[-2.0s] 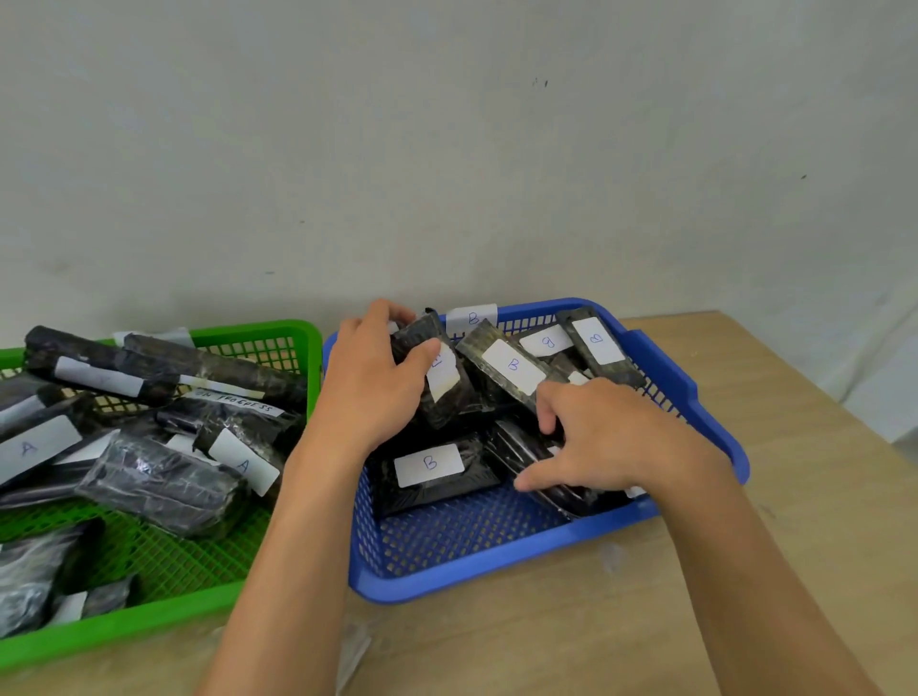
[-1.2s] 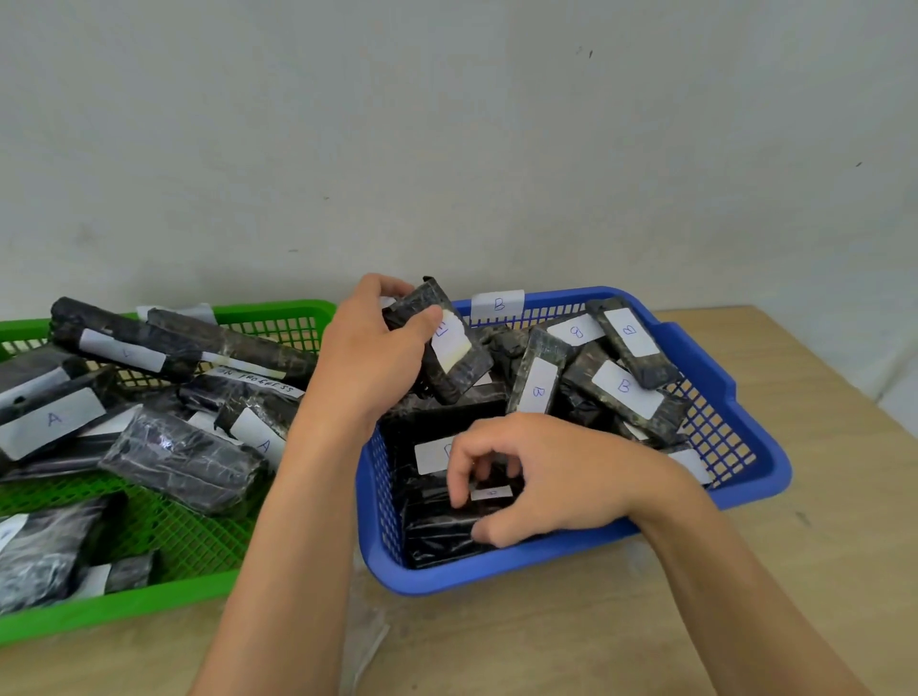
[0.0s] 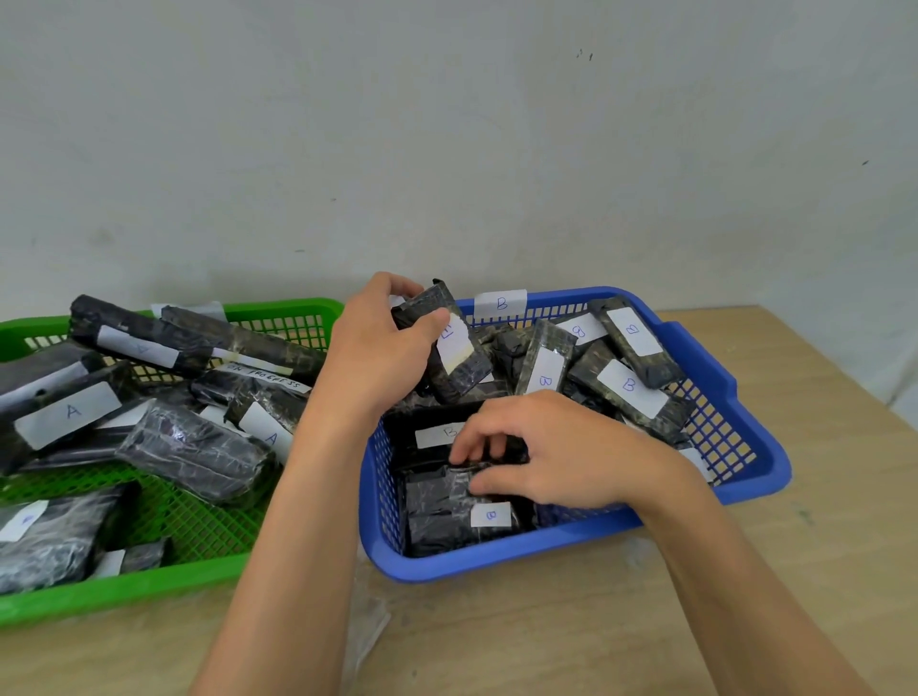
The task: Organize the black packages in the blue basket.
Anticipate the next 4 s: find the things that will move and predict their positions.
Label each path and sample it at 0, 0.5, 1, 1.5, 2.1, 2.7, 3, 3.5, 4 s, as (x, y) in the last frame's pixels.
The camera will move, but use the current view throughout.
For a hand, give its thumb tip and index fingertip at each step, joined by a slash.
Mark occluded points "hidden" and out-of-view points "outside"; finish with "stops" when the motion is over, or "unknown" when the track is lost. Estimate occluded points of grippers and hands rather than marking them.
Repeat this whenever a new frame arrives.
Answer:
small black package with torn B label: (449, 343) (445, 340) (444, 337) (424, 302) (458, 325) (447, 317) (447, 319) (437, 311) (397, 288)
narrow black package with long B label: hidden hidden hidden hidden (439, 378) (439, 372) (442, 374) (433, 363) (391, 338)
wide flat black package with large B label: (442, 435) (444, 434) (447, 422) (438, 379) (476, 380) (476, 380) (476, 380) (476, 380) (447, 420)
slim black package with B label: (545, 367) (545, 367) (545, 367) (541, 392) (537, 409) (544, 401) (531, 403) (450, 445) (450, 445)
left hand: (440, 305)/(428, 290) (436, 297)/(423, 283) (436, 294)/(420, 279) (408, 259)/(387, 264) (438, 292)/(423, 296) (427, 283)/(413, 290) (427, 284)/(412, 289) (415, 275)/(401, 279) (373, 256)/(364, 263)
right hand: (469, 486)/(452, 464) (477, 422)/(491, 416) (489, 412)/(503, 408) (497, 397)/(481, 376) (533, 400)/(546, 346) (565, 373)/(591, 363) (557, 379)/(576, 378) (508, 390)/(525, 399) (487, 421)/(481, 378)

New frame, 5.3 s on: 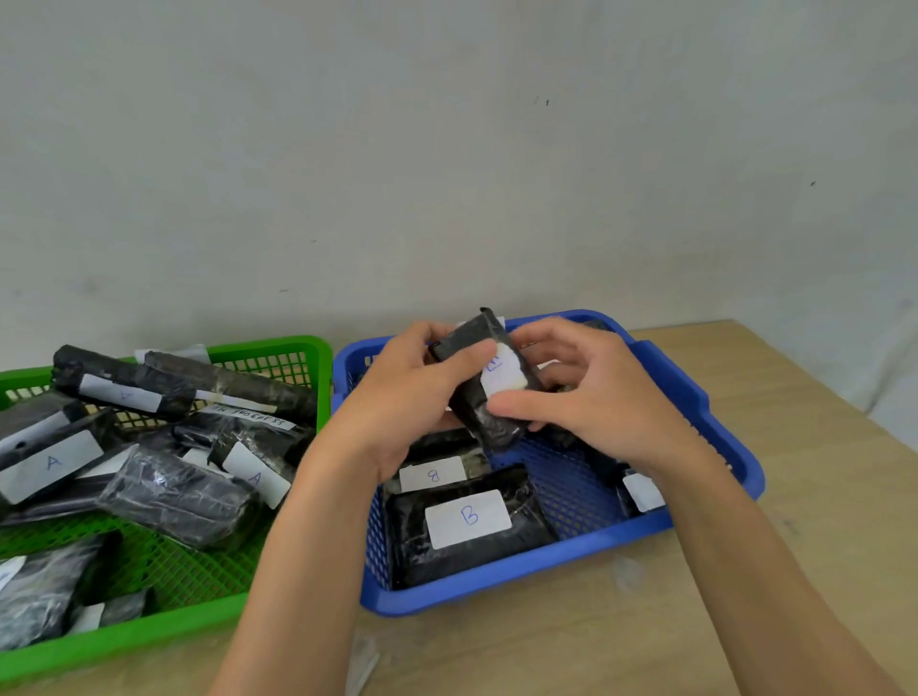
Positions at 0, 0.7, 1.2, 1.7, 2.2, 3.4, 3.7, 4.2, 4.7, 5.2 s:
small black package with torn B label: (492, 376) (551, 489) (547, 497) stops
narrow black package with long B label: hidden (469, 400) (542, 406) (587, 466) (579, 471) (594, 479) stops
slim black package with B label: (603, 352) (603, 352) (603, 352) (603, 352) (603, 352) (604, 348) (611, 350) (428, 464) hidden hidden
long thin black package with tiny label: (430, 380) (430, 380) (430, 380) (430, 380) (430, 380) (430, 380) (430, 380) (430, 380) (430, 380) (437, 360)
left hand: (491, 347)/(478, 345) (453, 413)/(459, 370) (499, 430)/(528, 386) (539, 487)/(545, 444) (537, 489)/(547, 468) (535, 480)/(539, 434) (426, 400)/(431, 371) (432, 462)/(433, 439) (434, 389)/(427, 361) (426, 391)/(418, 350)
right hand: (492, 403)/(502, 343) (557, 483)/(565, 456) (547, 443)/(540, 394) (574, 503)/(589, 444) (563, 493)/(543, 437) (593, 361)/(613, 353) (620, 362)/(621, 351) (456, 460)/(433, 462) (553, 396)/(546, 374) (548, 398)/(538, 354)

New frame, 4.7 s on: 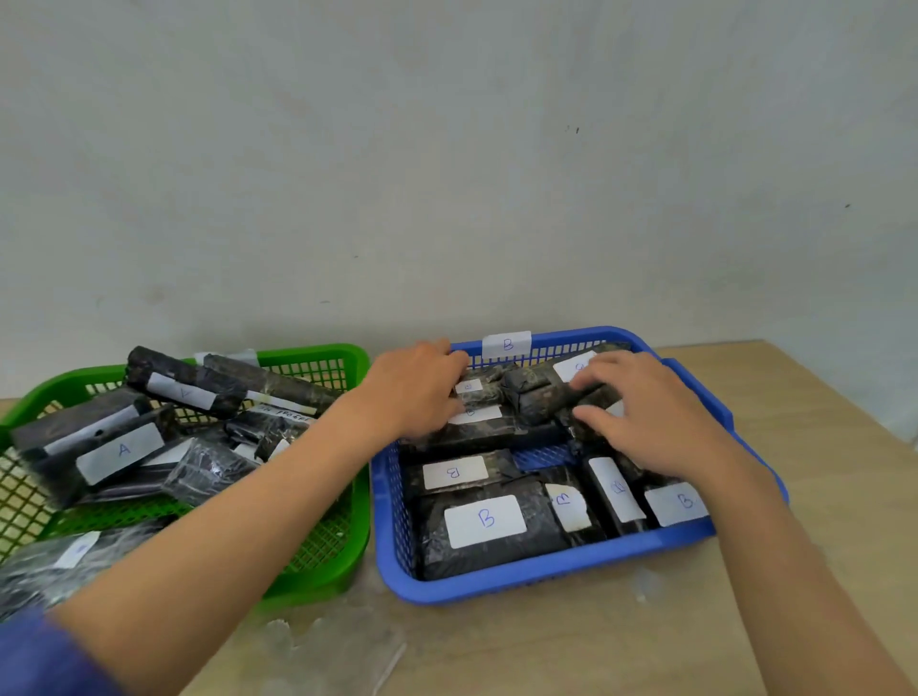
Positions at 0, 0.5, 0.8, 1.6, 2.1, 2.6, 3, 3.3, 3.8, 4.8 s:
slim black package with B label: (610, 413) (610, 413) (610, 413) (610, 413) (610, 413) (610, 413) (631, 428) (643, 437) (636, 427) (744, 349)
long thick black package with B label: (556, 380) (556, 380) (549, 386) (553, 327) (688, 306) (532, 365) (464, 392) stops
long thin black package with tiny label: (468, 387) (468, 371) (464, 380) (474, 385) (502, 386) (447, 265) (430, 298) (505, 439) (496, 451) (495, 452)
small black package with white label: hidden hidden hidden hidden hidden hidden hidden hidden (583, 398) (593, 363)
left hand: (462, 398)/(456, 371) (455, 400)/(448, 360) (457, 405)/(447, 367) (469, 406)/(466, 371) (497, 410)/(494, 374) (439, 299)/(432, 267) (424, 334)/(419, 291) (487, 463)/(498, 428) (484, 480)/(485, 436) (582, 358)/(591, 350)
right hand: (577, 409)/(570, 388) (572, 411)/(563, 368) (550, 413)/(525, 352) (549, 365)/(541, 302) (676, 294)/(691, 255) (517, 401)/(506, 343) (466, 398)/(468, 365) (601, 409)/(598, 375) (612, 461)/(605, 393) (708, 346)/(735, 314)

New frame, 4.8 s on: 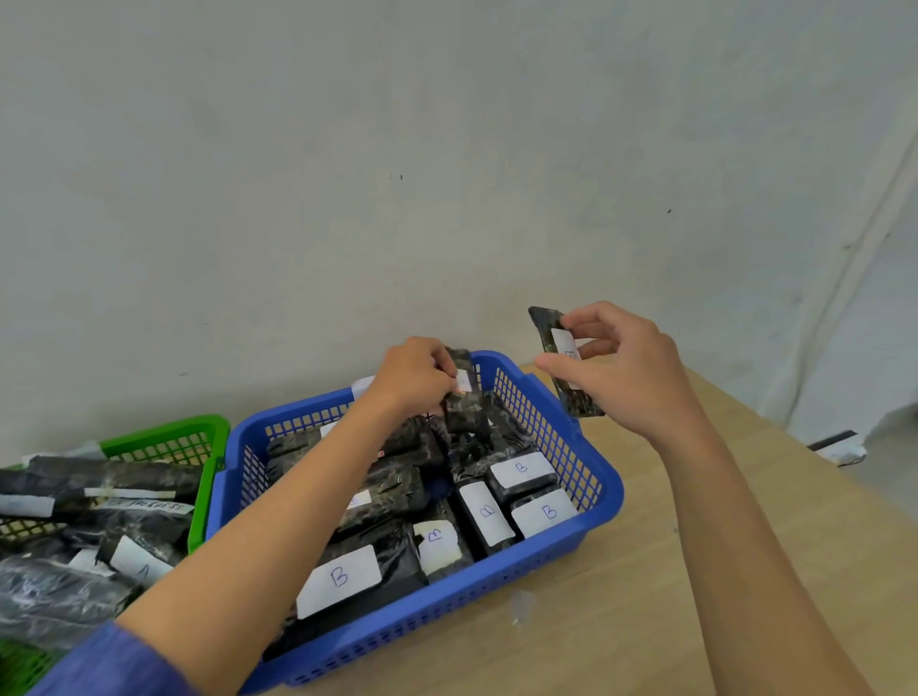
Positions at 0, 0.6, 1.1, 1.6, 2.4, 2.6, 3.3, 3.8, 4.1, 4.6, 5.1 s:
slim black package with B label: (565, 359) (500, 384) (484, 411) (493, 417) (493, 417) (493, 417) (493, 417) hidden hidden hidden hidden
small black package with white label: (462, 390) (467, 422) (451, 428) (450, 428) (447, 428) (447, 428) (447, 428) (447, 428) hidden hidden hidden
plastic-wrapped black package labelled RETUR: (57, 603) (57, 603) (57, 603) (57, 603) outside outside outside stops
left hand: (448, 387)/(453, 379) (477, 439)/(467, 412) (456, 447)/(445, 408) (130, 446)/(136, 421) outside outside outside outside outside outside outside
right hand: (535, 361)/(558, 327) (469, 397)/(490, 375) (486, 408)/(490, 410) (286, 442)/(284, 447) outside/(51, 554) outside/(39, 585) outside outside outside outside outside

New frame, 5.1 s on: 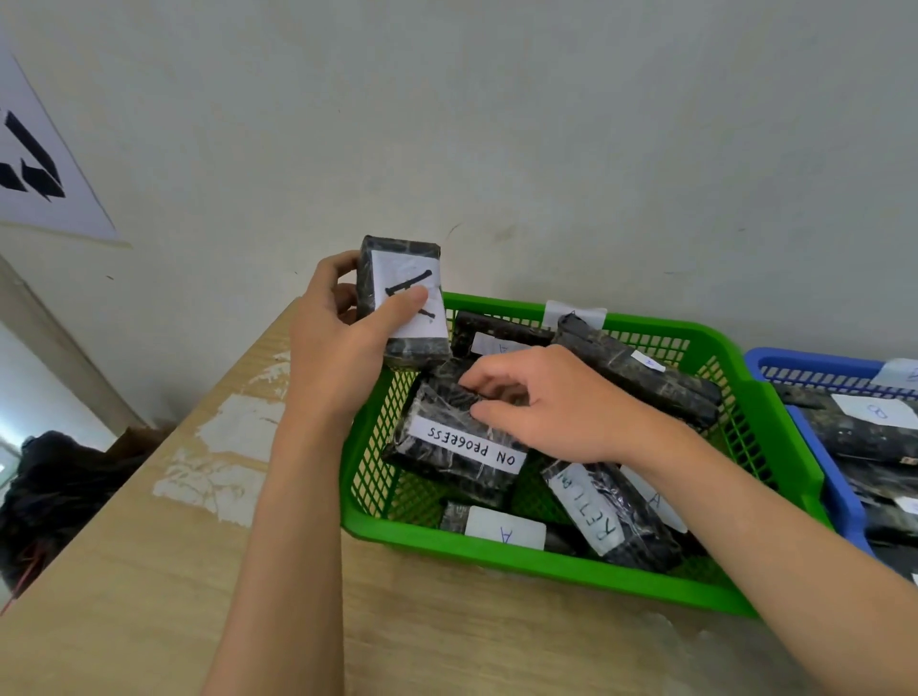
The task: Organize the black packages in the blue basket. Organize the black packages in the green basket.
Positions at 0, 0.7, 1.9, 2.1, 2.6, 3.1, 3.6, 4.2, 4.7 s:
black box package with bold A label: (406, 300) (400, 298) (404, 301) (403, 301) (408, 303) (413, 305) (436, 322) (455, 347) (480, 428)
flat black package with A label: hidden hidden hidden hidden hidden hidden hidden (572, 429) (638, 402)
crinkled black package labelled A and ON PROGRESS: (459, 441) (446, 479) (452, 496) stops
slim black package with A label: (503, 530) (503, 530) (518, 517) (518, 493) (520, 485) (476, 394) (485, 403) (498, 404) (498, 404)
left hand: (423, 289)/(379, 257) (413, 285)/(378, 260) (413, 286)/(381, 259) (413, 286)/(381, 260) (417, 284)/(382, 258) (427, 295)/(389, 244) (456, 318)/(421, 266) (473, 333)/(461, 286) (505, 422)/(516, 400)
right hand: (473, 402)/(453, 383) (453, 529)/(454, 481) (487, 549)/(458, 522) (488, 477)/(468, 453) (460, 464)/(443, 468) (476, 398)/(474, 382) (472, 421)/(500, 406) (498, 386)/(528, 366) (554, 357)/(576, 344)

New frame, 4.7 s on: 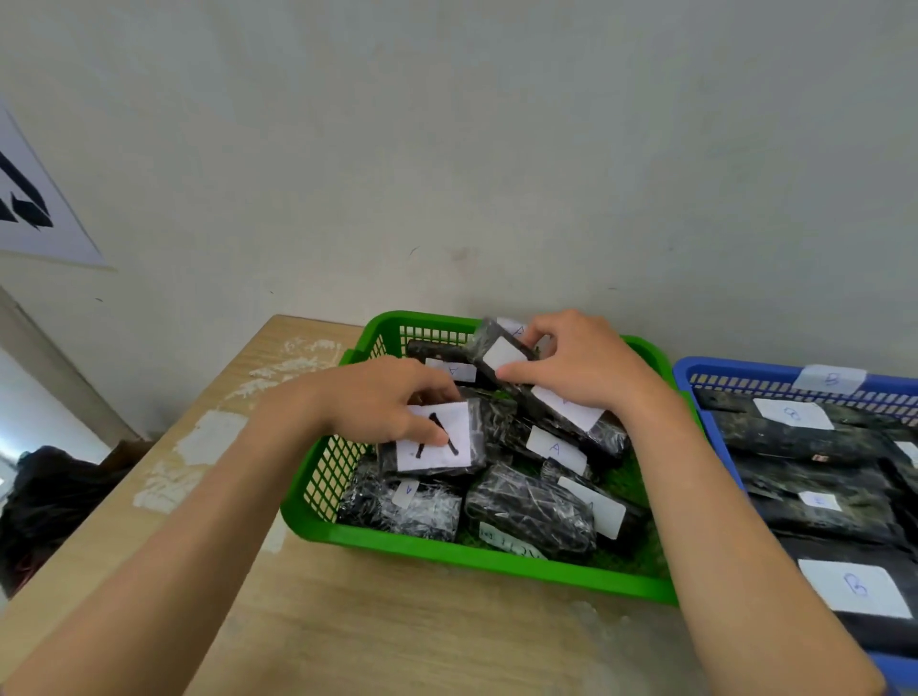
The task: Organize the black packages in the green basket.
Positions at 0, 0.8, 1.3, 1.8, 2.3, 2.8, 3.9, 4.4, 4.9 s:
black box package with bold A label: (433, 436) (419, 390) stops
flat black package with A label: (571, 410) (537, 439) (549, 445) (549, 445) (549, 445) (549, 445) (558, 405) (560, 394) (577, 372)
slim black package with A label: (554, 449) hidden hidden hidden hidden hidden (546, 444) (532, 463) (532, 465)
long black roll package with strip label: (562, 380) (562, 380) (553, 377) (579, 345) (460, 498) (468, 519) stops
long flat black package with A label: (445, 363) (445, 363) (480, 371) (477, 376) (438, 349) (458, 469) (377, 454) stops
left hand: (448, 432)/(461, 411) (422, 368)/(447, 365) (474, 362)/(475, 340) (471, 367)/(478, 346) (437, 362)/(444, 342) (429, 473)/(441, 463) (520, 447)/(520, 388) (510, 459)/(501, 443) (508, 457)/(495, 447)
right hand: (494, 371)/(517, 358) (511, 433)/(548, 413) (572, 391)/(565, 349) (591, 342)/(588, 327) (466, 521)/(480, 475) (570, 429)/(560, 413) (604, 384)/(556, 376) (593, 391)/(576, 370) (569, 406)/(586, 339)

